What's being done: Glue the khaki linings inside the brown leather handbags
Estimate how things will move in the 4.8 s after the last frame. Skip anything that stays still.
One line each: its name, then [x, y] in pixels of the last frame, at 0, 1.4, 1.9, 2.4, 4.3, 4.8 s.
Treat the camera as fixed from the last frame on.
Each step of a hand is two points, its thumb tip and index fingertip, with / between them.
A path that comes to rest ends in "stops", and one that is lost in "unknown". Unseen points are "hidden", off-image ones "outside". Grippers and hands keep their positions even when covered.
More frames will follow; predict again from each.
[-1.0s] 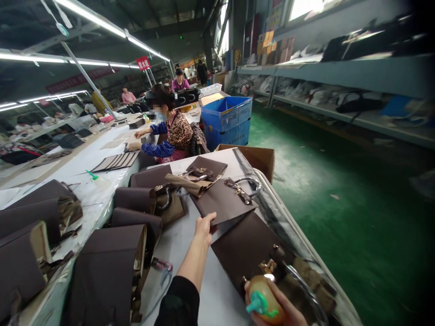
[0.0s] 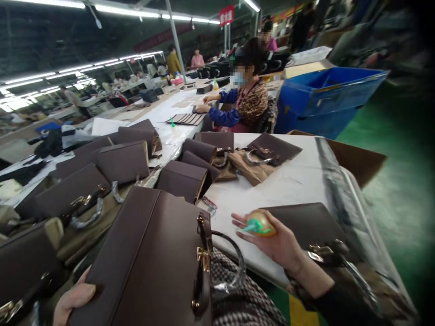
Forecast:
amber glue bottle with green nozzle: [261, 225] [96, 215] [87, 219] [107, 206] [152, 222] [152, 234]
brown leather handbag with khaki lining: [156, 263] outside hidden outside [94, 251] [103, 275]
left hand: [97, 284]/[100, 269] [150, 300]/[155, 280] unknown
right hand: [265, 211]/[251, 215] [122, 194]/[67, 213] [118, 193]/[50, 215] [128, 184]/[87, 198] [158, 203]/[136, 225] [154, 214]/[136, 236]

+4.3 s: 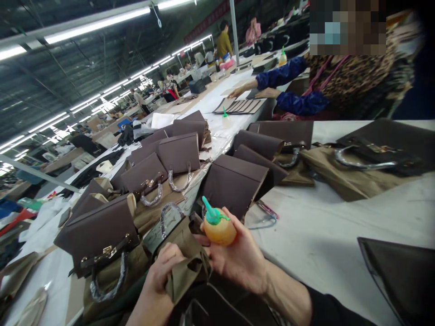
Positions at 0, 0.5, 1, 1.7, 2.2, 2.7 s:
amber glue bottle with green nozzle: [220, 227] [219, 241] [257, 237] [246, 266] [237, 263] [246, 251]
brown leather handbag with khaki lining: [178, 254] [191, 285] [202, 313] [188, 316] [188, 317] [187, 310]
left hand: [188, 269]/[186, 271] [189, 260]/[189, 241] [163, 261]/[164, 245] [162, 262]/[169, 250] [162, 263]/[169, 248] [163, 259]/[167, 246]
right hand: [225, 207]/[204, 227] [220, 219]/[203, 238] [259, 228]/[247, 225] [235, 286]/[237, 232] [233, 280]/[232, 237] [241, 268]/[243, 225]

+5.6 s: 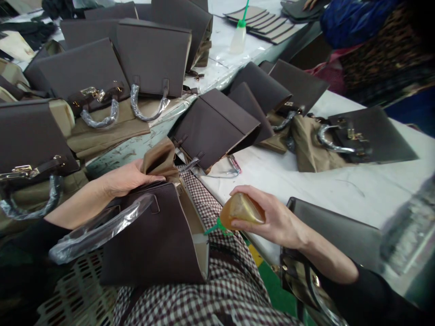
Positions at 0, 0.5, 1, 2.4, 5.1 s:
amber glue bottle with green nozzle: [241, 212] [245, 203] [236, 200] [265, 177] [253, 199]
brown leather handbag with khaki lining: [155, 235] [157, 227] [160, 239] [149, 225] [160, 231]
left hand: [169, 175]/[169, 164] [155, 213]/[159, 205] [157, 232]/[154, 248] [133, 227]/[137, 208] [144, 215]/[148, 202]
right hand: [230, 222]/[231, 196] [235, 207]/[240, 188] [226, 206]/[233, 187] [264, 171]/[267, 168] [256, 205]/[255, 182]

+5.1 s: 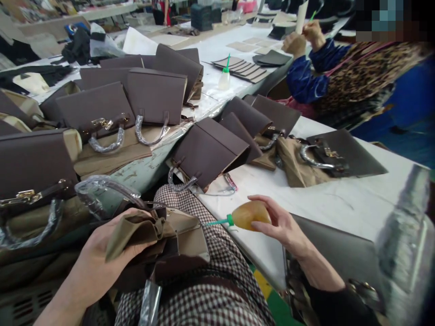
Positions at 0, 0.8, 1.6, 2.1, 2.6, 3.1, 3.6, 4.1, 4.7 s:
amber glue bottle with green nozzle: [249, 216] [235, 219] [233, 226] [247, 203] [240, 216] [234, 219] [236, 228] [235, 226] [231, 236]
brown leather handbag with khaki lining: [163, 252] [160, 256] [162, 259] [158, 235] [156, 229] [154, 229] hidden hidden [154, 241]
left hand: [147, 236]/[151, 222] [149, 259]/[156, 256] [154, 266]/[157, 263] [116, 230]/[119, 231] [152, 259]/[151, 261] [156, 266]/[156, 269] unknown
right hand: [252, 221]/[250, 199] [231, 226]/[237, 205] [229, 235]/[232, 211] [248, 203]/[248, 193] [236, 219]/[242, 201] [228, 223]/[234, 204] [230, 231]/[237, 215] [231, 224]/[235, 216] [228, 231]/[228, 227]

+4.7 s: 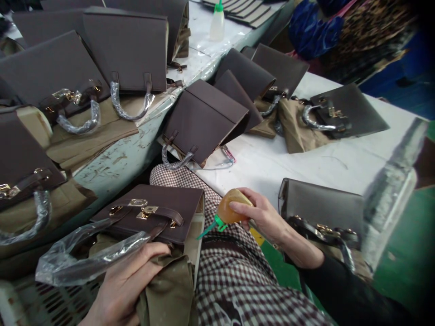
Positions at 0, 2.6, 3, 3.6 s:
brown leather handbag with khaki lining: [153, 222] hidden [170, 221] [171, 209]

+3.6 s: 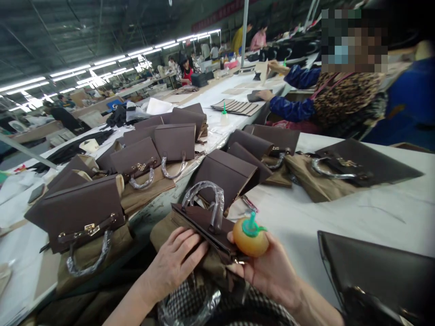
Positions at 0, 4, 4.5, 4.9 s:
amber glue bottle with green nozzle: [250, 238] [241, 235] [230, 240] [237, 228]
brown leather handbag with khaki lining: [204, 244] [179, 288] [178, 284] [180, 280]
left hand: [192, 255]/[207, 244] [151, 238]/[159, 239] [151, 249]/[154, 247] unknown
right hand: [252, 225]/[237, 230] [231, 243]/[238, 211] [223, 253]/[227, 215] unknown

